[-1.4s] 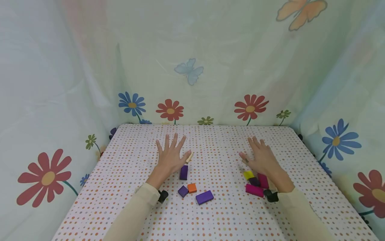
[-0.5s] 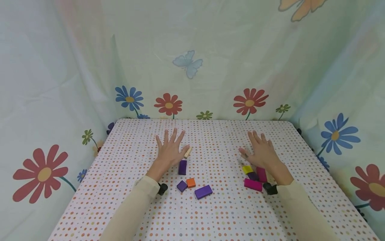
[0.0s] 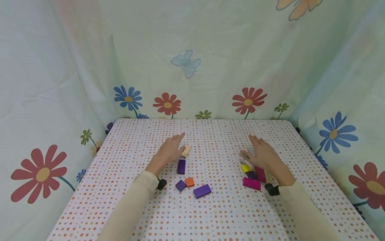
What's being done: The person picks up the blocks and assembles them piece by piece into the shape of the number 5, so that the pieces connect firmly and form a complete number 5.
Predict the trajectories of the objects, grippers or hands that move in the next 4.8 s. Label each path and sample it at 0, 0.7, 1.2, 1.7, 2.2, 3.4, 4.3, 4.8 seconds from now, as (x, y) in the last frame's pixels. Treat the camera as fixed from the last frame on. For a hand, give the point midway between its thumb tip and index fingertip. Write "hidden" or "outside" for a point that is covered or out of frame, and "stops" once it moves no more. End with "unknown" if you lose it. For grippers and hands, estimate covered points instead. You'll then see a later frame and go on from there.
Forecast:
striped wooden block: (186, 151) (186, 151) (187, 151) (187, 151) (188, 151) (195, 152) (203, 152) (202, 152)
tan wooden block: (245, 155) (245, 155) (245, 156) (239, 155) (236, 155) (221, 151) (214, 150) (214, 150)
left hand: (193, 139) (193, 145) (195, 147) (197, 149) (195, 149) (204, 154) (210, 154) (209, 156)
right hand: (254, 144) (258, 156) (258, 158) (250, 157) (249, 156) (236, 152) (227, 150) (227, 150)

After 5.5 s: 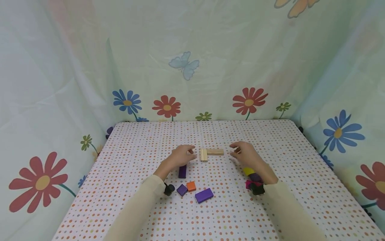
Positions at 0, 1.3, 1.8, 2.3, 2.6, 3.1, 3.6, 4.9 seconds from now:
dark purple rectangular block: (182, 171) (182, 171) (183, 170) (187, 169) (190, 169) (198, 171) (201, 171) (202, 170)
pale wooden block: (272, 176) (272, 176) (272, 176) (272, 176) (270, 173) (245, 169) (236, 173) (230, 169)
left hand: (204, 151) (191, 170) (191, 170) (195, 169) (199, 169) (207, 171) (210, 172) (209, 176)
right hand: (238, 150) (276, 171) (276, 177) (278, 175) (276, 171) (251, 169) (241, 176) (241, 173)

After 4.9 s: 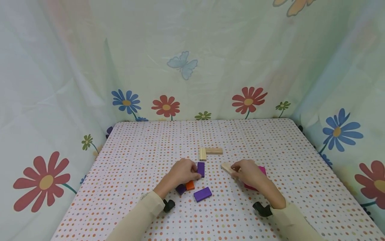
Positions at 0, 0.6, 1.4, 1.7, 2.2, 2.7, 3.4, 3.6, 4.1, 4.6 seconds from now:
pale wooden block: (229, 169) (221, 170) (215, 168) stops
small yellow block: (248, 169) (248, 169) (248, 169) (248, 169) (248, 169) (248, 169) (248, 169) (248, 169) (247, 168) (238, 159)
left hand: (207, 175) (210, 173) (209, 173) (209, 173) (209, 173) (208, 168) (215, 167) (215, 170) stops
right hand: (240, 172) (233, 170) (226, 167) (226, 167) (226, 167) (230, 163) (252, 165) (255, 168) (255, 169) (247, 161)

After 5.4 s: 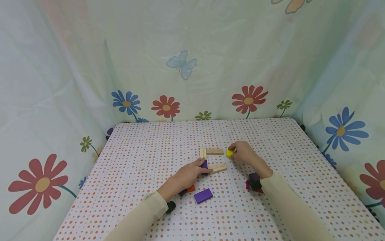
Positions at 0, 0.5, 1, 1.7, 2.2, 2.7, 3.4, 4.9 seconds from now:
small dark purple block: (254, 177) (254, 177) (254, 177) (254, 177) (254, 177) (253, 176) (247, 172) (231, 167)
right hand: (239, 154) (236, 152) (235, 152) (251, 159) (260, 173) (260, 176) (255, 172) (240, 167)

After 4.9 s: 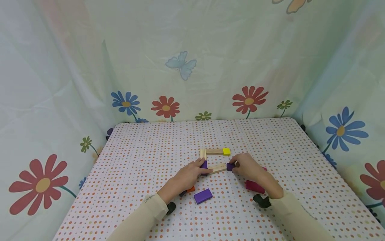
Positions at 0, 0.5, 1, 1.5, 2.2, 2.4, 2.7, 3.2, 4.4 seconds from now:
magenta rectangular block: (264, 176) (264, 176) (264, 176) (264, 176) (264, 176) (264, 176) (263, 175) (263, 175) (253, 173)
right hand: (240, 168) (239, 168) (238, 167) (250, 164) (269, 171) (270, 173) (270, 175) (272, 176) (260, 175)

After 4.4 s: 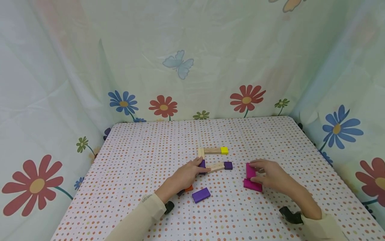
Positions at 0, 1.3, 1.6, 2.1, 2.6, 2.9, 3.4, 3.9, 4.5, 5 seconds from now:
magenta rectangular block: (251, 171) (234, 181) (234, 181) (234, 181) (234, 180) (233, 178) stops
right hand: (258, 173) (241, 182) (243, 184) (244, 187) (243, 185) (242, 184) (241, 182) (241, 182) (244, 179) (255, 184)

